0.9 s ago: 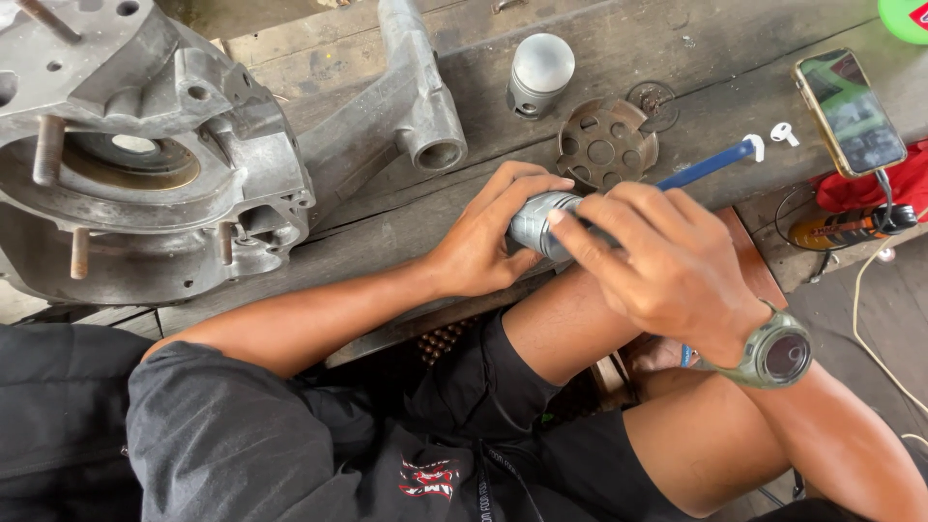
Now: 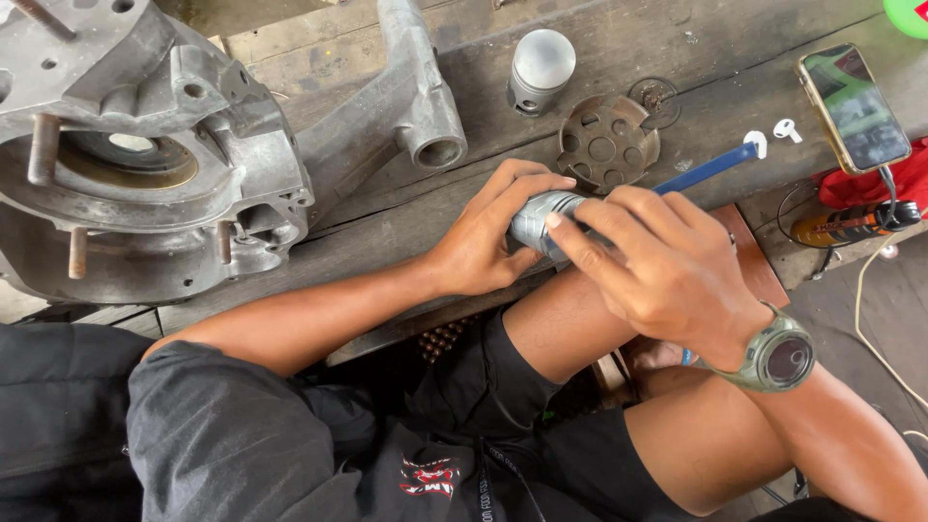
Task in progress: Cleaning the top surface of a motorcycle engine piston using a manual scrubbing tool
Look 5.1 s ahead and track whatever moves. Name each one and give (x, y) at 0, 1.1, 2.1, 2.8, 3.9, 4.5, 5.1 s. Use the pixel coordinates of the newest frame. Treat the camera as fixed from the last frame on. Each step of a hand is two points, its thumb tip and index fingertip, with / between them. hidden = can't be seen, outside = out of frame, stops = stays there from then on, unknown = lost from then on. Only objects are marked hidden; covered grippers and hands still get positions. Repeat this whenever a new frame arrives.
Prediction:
right hand: (590, 221)/(562, 214) (600, 201)/(572, 196) (609, 204)/(576, 194) (598, 210)/(573, 205) (585, 224)/(558, 217) (592, 207)/(566, 198) (594, 196)/(567, 192)

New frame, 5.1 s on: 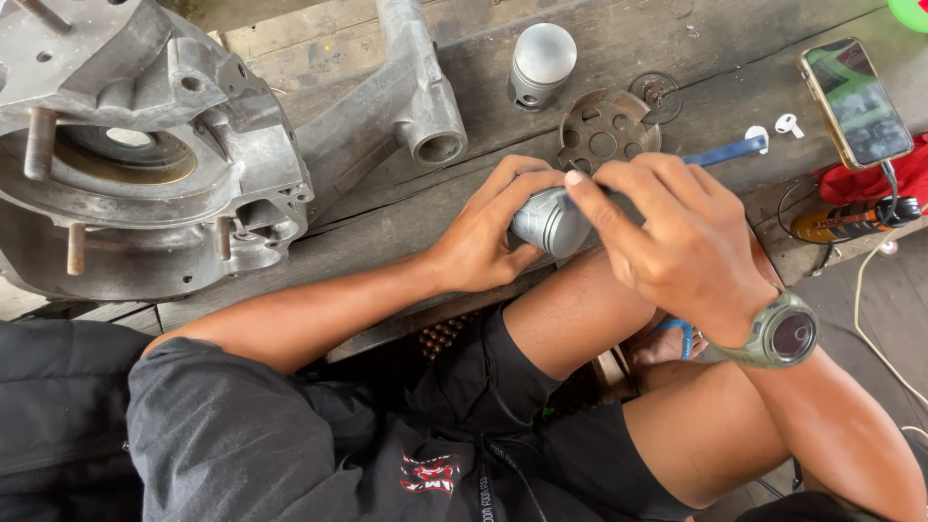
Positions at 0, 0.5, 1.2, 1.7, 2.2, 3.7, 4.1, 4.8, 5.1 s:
flat blue scrubbing tool: (708, 158) (695, 168) (700, 161) (689, 160) (704, 150) (703, 155) (700, 156) (703, 151) (705, 149)
right hand: (596, 192)/(569, 188) (581, 212)/(559, 204) (589, 201)/(566, 196) (582, 215)/(556, 208) (601, 192)/(567, 183) (588, 205)/(561, 194) (583, 203)/(559, 194) (591, 195)/(566, 189) (593, 192)/(567, 184)

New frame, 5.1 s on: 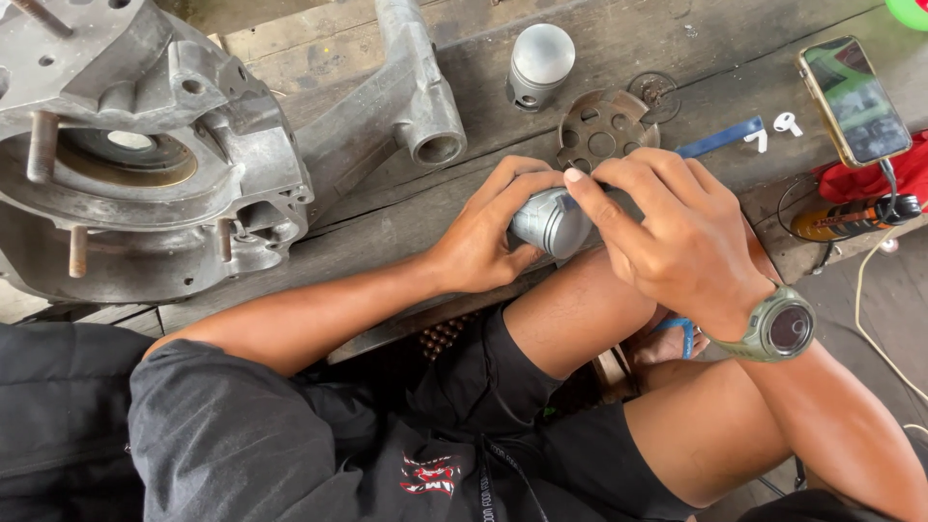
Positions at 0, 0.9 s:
flat blue scrubbing tool: (703, 146) (682, 160)
right hand: (592, 190)/(566, 183) (580, 210)/(555, 207)

